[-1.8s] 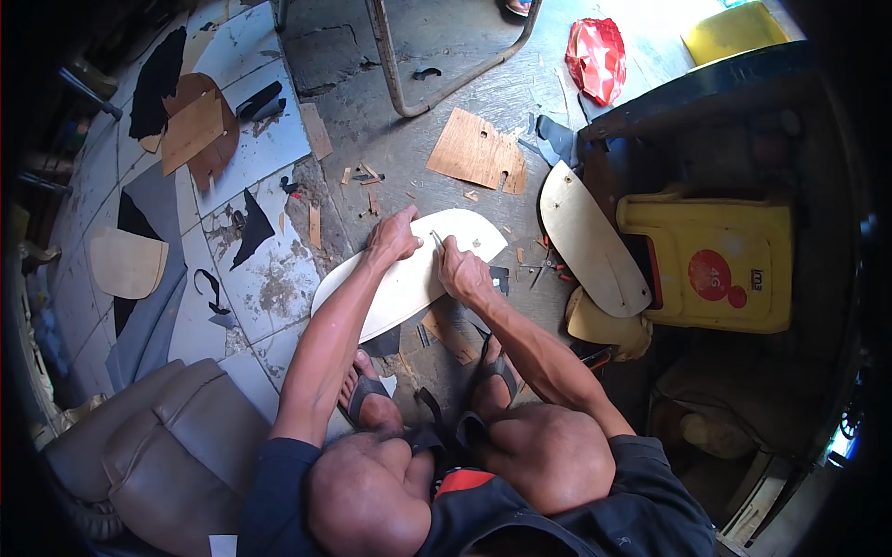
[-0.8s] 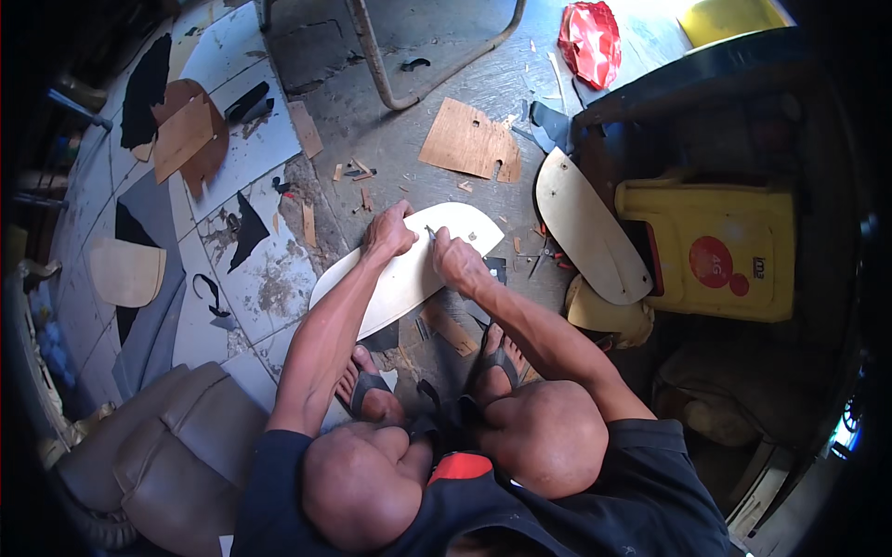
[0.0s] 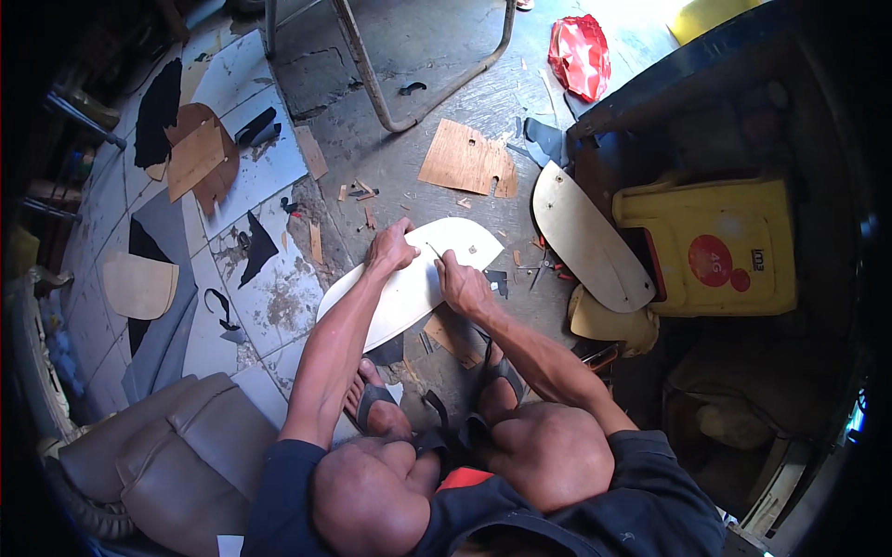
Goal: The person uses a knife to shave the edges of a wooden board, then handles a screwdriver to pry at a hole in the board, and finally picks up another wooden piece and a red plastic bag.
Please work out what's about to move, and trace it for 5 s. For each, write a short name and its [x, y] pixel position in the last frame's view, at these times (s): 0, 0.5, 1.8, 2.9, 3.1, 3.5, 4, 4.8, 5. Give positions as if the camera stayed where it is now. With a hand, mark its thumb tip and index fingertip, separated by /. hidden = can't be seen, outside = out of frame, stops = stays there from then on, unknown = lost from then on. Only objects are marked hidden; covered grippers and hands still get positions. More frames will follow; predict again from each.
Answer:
pale curved plywood board: [406, 283] [434, 259] [439, 263] [438, 269] [440, 267] [445, 266] [442, 268] [440, 263] [446, 266]
yellow utility knife: [442, 260] [460, 219] [429, 235] [426, 237] [427, 238] [432, 236] [428, 237] [427, 245] [434, 243]
left hand: [417, 253]/[409, 234] [420, 219]/[409, 210] [412, 238]/[405, 233] [403, 249]/[404, 256] [402, 239]/[402, 243] [409, 241]/[408, 241] [404, 239]/[404, 244] [408, 237]/[408, 241] [409, 233]/[408, 238]
right hand: [438, 265]/[448, 265] [461, 222]/[467, 229] [424, 236]/[434, 239] [424, 252]/[435, 251] [421, 250]/[433, 256] [427, 254]/[437, 255] [427, 250]/[431, 254] [420, 247]/[432, 249] [429, 245]/[439, 248]

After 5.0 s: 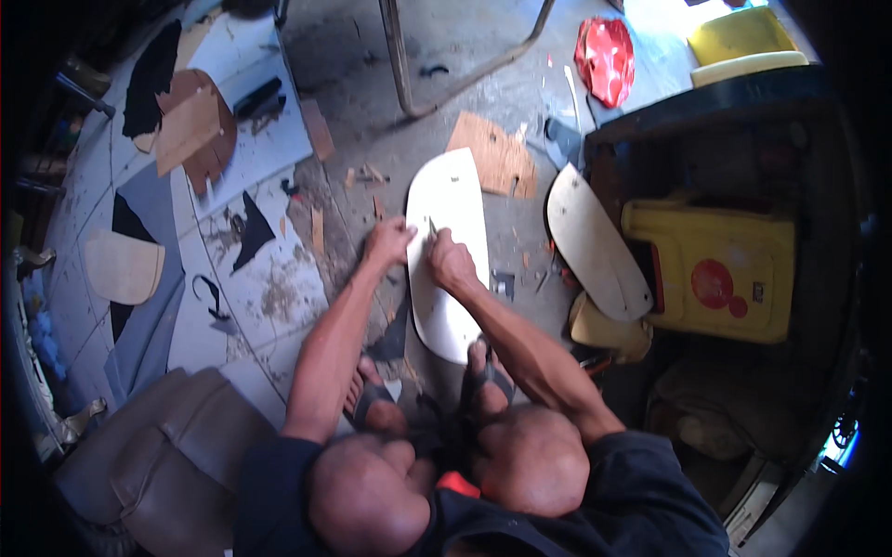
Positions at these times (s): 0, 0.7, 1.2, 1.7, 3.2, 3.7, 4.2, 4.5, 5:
pale curved plywood board: [446, 259] [446, 256] [444, 256] [447, 257] [446, 252] [446, 254] [412, 258] [408, 286] [409, 286]
yellow utility knife: [436, 235] [431, 226] [426, 231] [429, 228] [426, 230] [464, 239] [464, 251] [453, 266] [448, 266]
left hand: [409, 222]/[407, 226] [416, 227]/[411, 232] [413, 227]/[409, 229] [415, 230]/[413, 232] [416, 223]/[413, 226] [416, 220]/[412, 227] [437, 214]/[432, 207] [426, 248]/[418, 233] [428, 245]/[419, 234]
right hand: [432, 237]/[440, 240] [429, 231]/[442, 235] [423, 234]/[437, 239] [425, 234]/[436, 238] [426, 239]/[437, 243] [460, 249]/[470, 249] [458, 259]/[466, 257] [449, 271]/[458, 269] [445, 271]/[456, 270]

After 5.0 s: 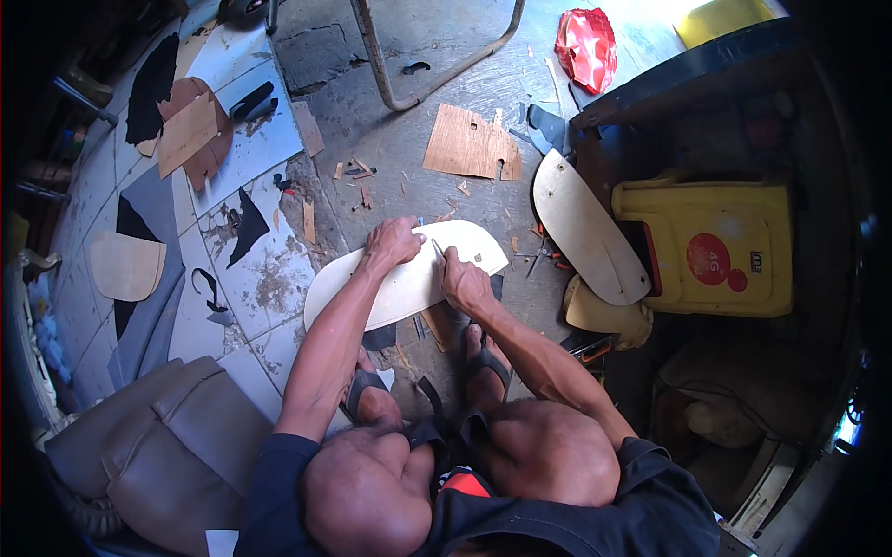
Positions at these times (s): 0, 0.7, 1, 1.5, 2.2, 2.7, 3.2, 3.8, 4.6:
yellow utility knife: [442, 256] [442, 256] [445, 260] [445, 257] [445, 254] [443, 258] [460, 255] [452, 260] [473, 246]
left hand: [422, 237]/[414, 227] [423, 239]/[415, 230] [424, 241]/[416, 233] [423, 239]/[415, 231] [424, 240]/[417, 232] [423, 240]/[417, 230] [417, 249]/[411, 240] [427, 241]/[419, 229] [425, 256]/[434, 235]
right hand: [439, 261]/[450, 260] [445, 264]/[451, 262] [442, 268]/[452, 268] [444, 262]/[455, 263] [452, 268]/[459, 261] [449, 269]/[457, 264] [446, 280]/[451, 272] [450, 264]/[459, 268] [464, 250]/[472, 244]

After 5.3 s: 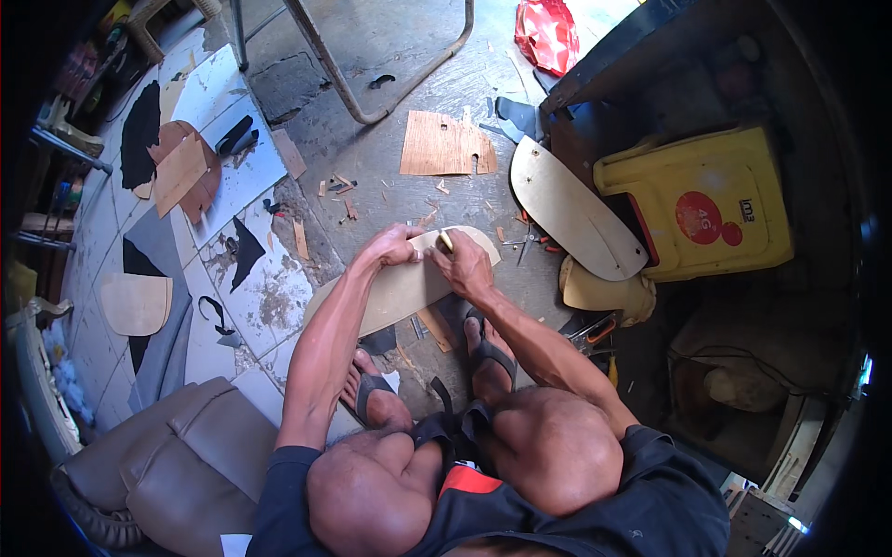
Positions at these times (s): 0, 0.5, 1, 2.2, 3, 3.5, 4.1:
pale curved plywood board: [401, 284] [405, 282] [408, 285] [410, 301] stops
yellow utility knife: [446, 242] [455, 255] [450, 264] [455, 285] [454, 288] [462, 280] [456, 286]
left hand: [421, 257]/[432, 241] [420, 252]/[423, 240] [422, 258]/[427, 242] [431, 271]/[435, 255] stops
right hand: [439, 251]/[447, 245] [446, 261]/[457, 262] [453, 274]/[457, 270] [453, 286]/[463, 293] [448, 296]/[458, 302] [458, 288]/[463, 301] [453, 301]/[460, 297]

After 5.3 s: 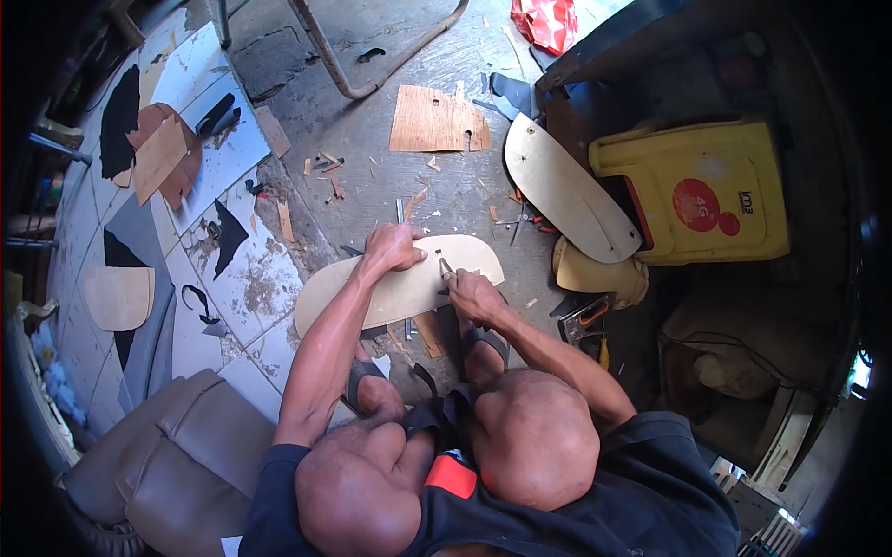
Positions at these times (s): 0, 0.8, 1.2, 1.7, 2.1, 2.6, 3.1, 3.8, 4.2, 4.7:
pale curved plywood board: [399, 285] [396, 283] [398, 285] [401, 283] [391, 284] [395, 281] [396, 283] [397, 283] [399, 283] [370, 243]
yellow utility knife: [450, 276] [441, 271] [442, 275] [448, 267] [434, 269] [436, 266] [440, 270] [447, 264] [442, 269] [541, 231]
left hand: [422, 255]/[423, 238] [421, 241]/[419, 239] [421, 241]/[420, 240] [424, 241]/[423, 239] [421, 242]/[419, 240] [421, 243]/[417, 240] [419, 245]/[416, 240] [419, 243]/[414, 240] [422, 244]/[417, 241] [365, 225]/[368, 207]
right hand: [448, 278]/[458, 285] [436, 267]/[443, 287] [440, 269]/[444, 296] [443, 289]/[450, 281] [441, 279]/[451, 282] [443, 284]/[448, 277] [446, 280]/[453, 278] [448, 275]/[458, 275] [447, 279]/[455, 276] [528, 254]/[539, 236]

